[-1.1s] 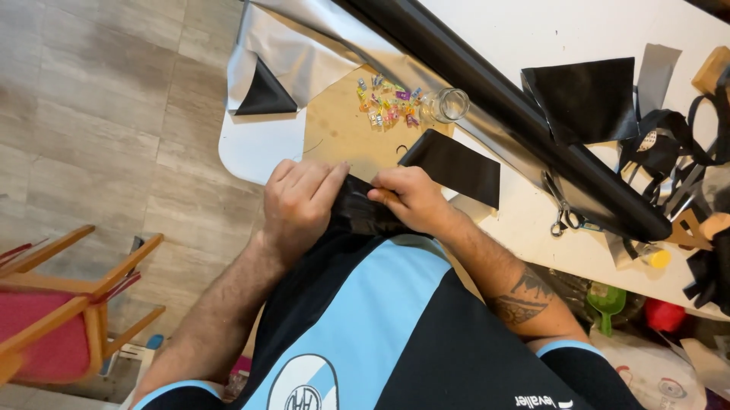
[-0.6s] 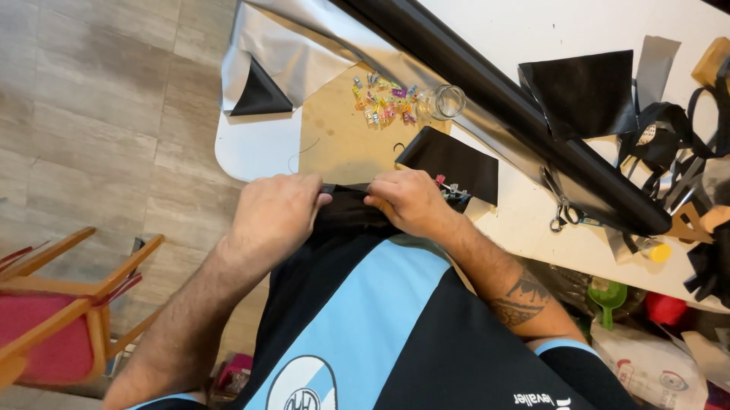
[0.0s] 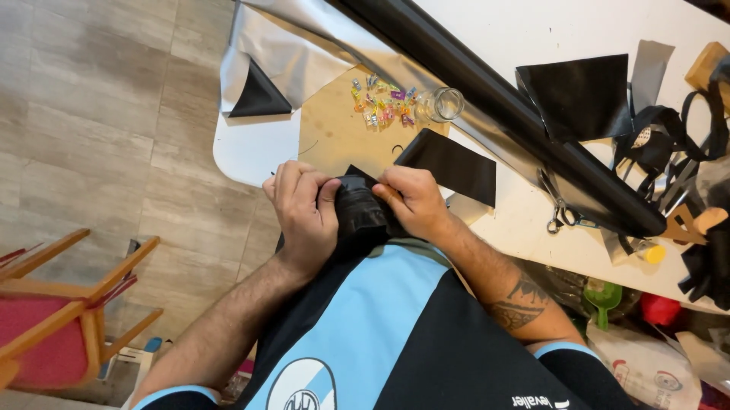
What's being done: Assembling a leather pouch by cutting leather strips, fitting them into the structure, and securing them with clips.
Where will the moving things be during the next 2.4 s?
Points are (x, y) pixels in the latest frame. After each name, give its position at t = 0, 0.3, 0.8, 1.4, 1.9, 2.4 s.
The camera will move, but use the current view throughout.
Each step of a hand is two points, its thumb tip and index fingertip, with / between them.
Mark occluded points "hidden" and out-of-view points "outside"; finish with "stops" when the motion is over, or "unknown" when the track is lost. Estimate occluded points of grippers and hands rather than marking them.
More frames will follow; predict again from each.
black leather pouch with clips: (358, 210) (361, 206) (365, 204) (362, 208) (351, 209) (308, 193)
left hand: (338, 176)/(330, 190) (338, 170)/(337, 176) (343, 174)/(370, 164) (346, 211)/(348, 185) (341, 200)/(333, 210) (283, 196)/(281, 215)
right hand: (373, 187)/(381, 194) (371, 182)/(380, 194) (382, 184)/(388, 194) (371, 202)/(385, 196) (382, 154)/(389, 169) (402, 126)/(404, 125)

